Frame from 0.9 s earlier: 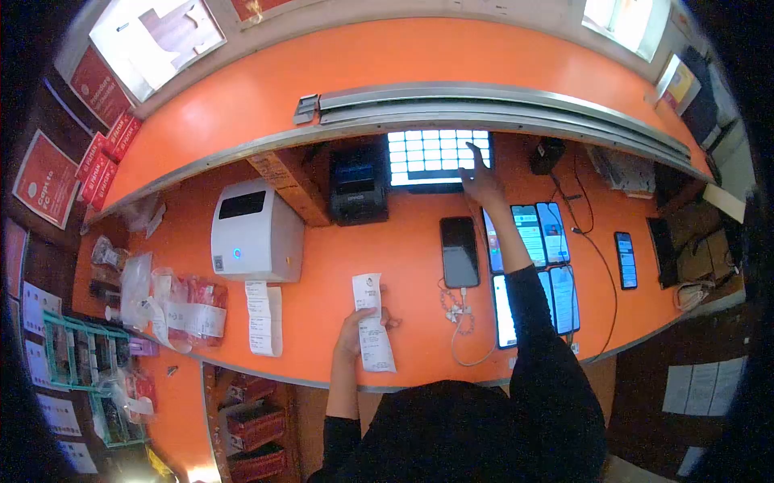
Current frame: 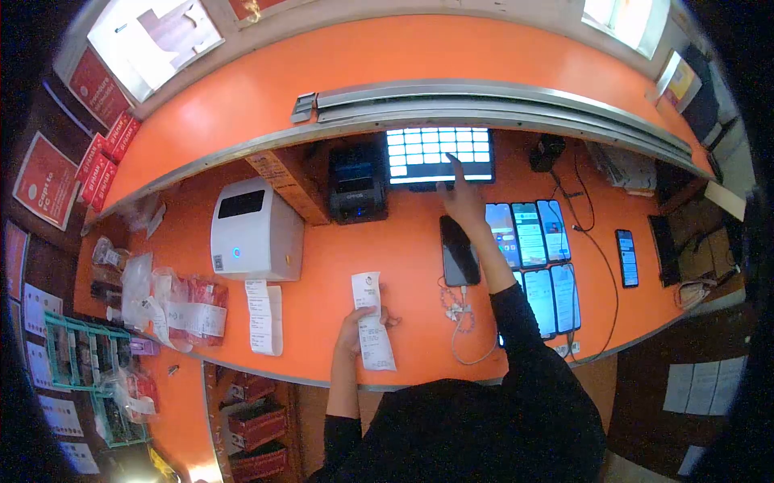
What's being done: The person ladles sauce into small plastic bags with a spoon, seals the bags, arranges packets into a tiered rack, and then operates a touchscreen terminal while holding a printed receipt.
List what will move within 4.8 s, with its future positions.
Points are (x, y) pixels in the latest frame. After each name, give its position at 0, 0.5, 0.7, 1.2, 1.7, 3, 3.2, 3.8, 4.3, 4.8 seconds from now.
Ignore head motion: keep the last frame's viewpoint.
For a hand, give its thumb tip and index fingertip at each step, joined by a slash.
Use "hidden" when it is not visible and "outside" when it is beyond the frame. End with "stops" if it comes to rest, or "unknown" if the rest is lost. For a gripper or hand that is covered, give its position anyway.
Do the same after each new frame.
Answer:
right hand: (440, 184)/(452, 155) (430, 181)/(441, 152) (423, 176)/(436, 146) (426, 178)/(439, 149) (421, 177)/(440, 145) (427, 177)/(447, 148) (432, 174)/(458, 146) stops

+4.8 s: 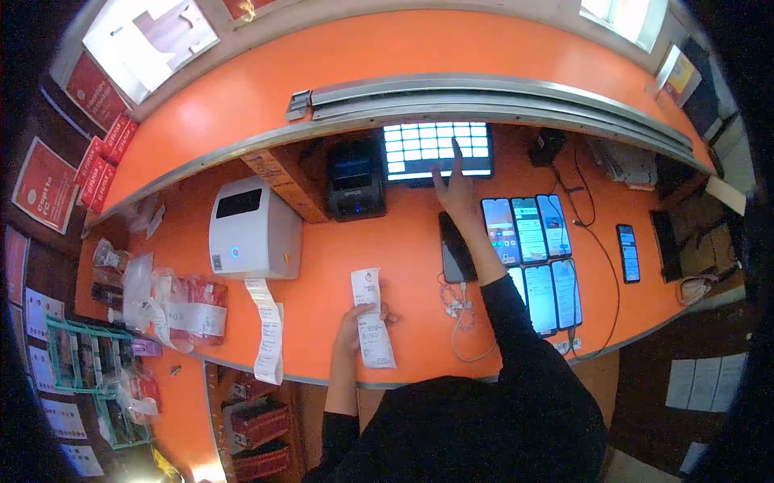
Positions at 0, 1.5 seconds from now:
right hand: (434, 170)/(457, 143) (451, 161)/(475, 139)

